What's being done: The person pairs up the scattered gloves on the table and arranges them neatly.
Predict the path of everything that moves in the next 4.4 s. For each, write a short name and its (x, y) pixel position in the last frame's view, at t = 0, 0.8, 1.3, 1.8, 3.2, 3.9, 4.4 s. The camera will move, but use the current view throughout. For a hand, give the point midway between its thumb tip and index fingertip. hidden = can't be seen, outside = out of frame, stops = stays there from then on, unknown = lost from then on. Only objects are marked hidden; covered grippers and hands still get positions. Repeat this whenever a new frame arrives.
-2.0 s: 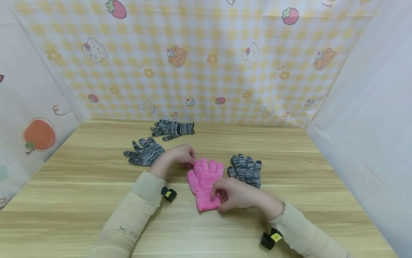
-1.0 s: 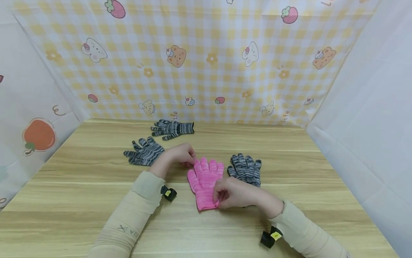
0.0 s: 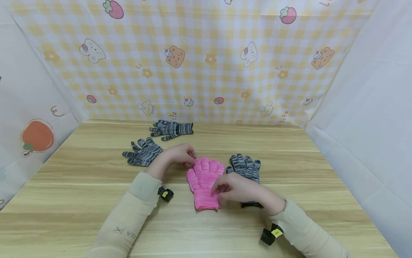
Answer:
left hand: (192, 164) (183, 172) stops
right hand: (213, 197) (219, 163) (221, 166) (216, 163) (217, 163) (211, 163) (211, 163)

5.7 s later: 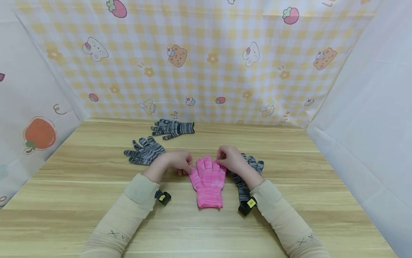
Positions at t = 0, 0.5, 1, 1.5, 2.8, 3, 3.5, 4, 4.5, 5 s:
left hand: (186, 173) (187, 169) (183, 152) (168, 136) (119, 137) (120, 141) (118, 143) (119, 143) (120, 145) (125, 154)
right hand: (215, 160) (216, 158) (214, 155) (210, 151) (180, 146) (175, 147) (167, 148) (167, 152) (166, 154) (165, 157)

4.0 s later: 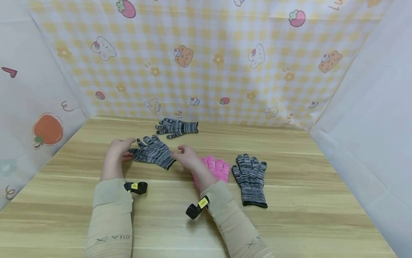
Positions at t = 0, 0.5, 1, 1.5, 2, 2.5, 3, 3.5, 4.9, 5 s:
gray striped knit glove: (154, 152) (153, 152) (153, 154) (153, 155) (153, 155) (154, 152) (153, 151) (153, 150) (161, 168) (161, 169)
left hand: (125, 141) (125, 143) (130, 152) (131, 149) (134, 142) (138, 138) (137, 136) (137, 133) (158, 152) (159, 152)
right hand: (171, 151) (170, 153) (170, 155) (169, 157) (168, 158) (166, 158) (166, 158) (161, 160) (167, 174) (167, 175)

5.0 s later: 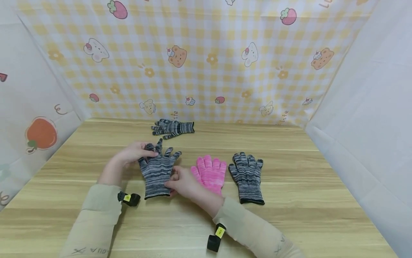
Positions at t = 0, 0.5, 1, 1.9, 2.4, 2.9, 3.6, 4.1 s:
gray striped knit glove: (157, 170) (160, 175) (160, 177) (161, 180) stops
left hand: (155, 152) (159, 152) (160, 153) (160, 153) (156, 153) (154, 163) (155, 162) (155, 159)
right hand: (163, 176) (168, 182) (169, 183) (165, 186) (167, 185) (163, 200) (165, 200) (166, 193)

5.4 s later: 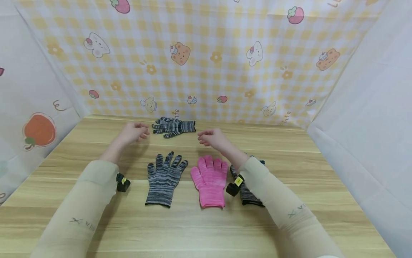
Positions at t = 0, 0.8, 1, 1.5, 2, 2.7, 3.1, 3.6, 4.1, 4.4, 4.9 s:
gray striped knit glove: (173, 127) (173, 127) (173, 127) (173, 127) (173, 127) (173, 127) (172, 128) (173, 129) (174, 133) stops
left hand: (144, 128) (145, 119) (145, 119) (145, 120) (147, 121) (150, 121) (151, 122) (151, 123) (155, 123) (159, 125) (163, 126)
right hand: (196, 136) (201, 120) (203, 118) (201, 118) (198, 120) (198, 122) (197, 123) (196, 125) stops

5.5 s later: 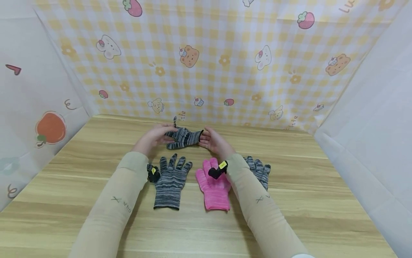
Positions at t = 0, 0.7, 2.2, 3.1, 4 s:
gray striped knit glove: (183, 137) (185, 133) (187, 144) (192, 143) (186, 147)
left hand: (172, 128) (172, 122) (172, 126) (172, 133) (171, 141)
right hand: (201, 131) (201, 129) (192, 136) (195, 132) (193, 137)

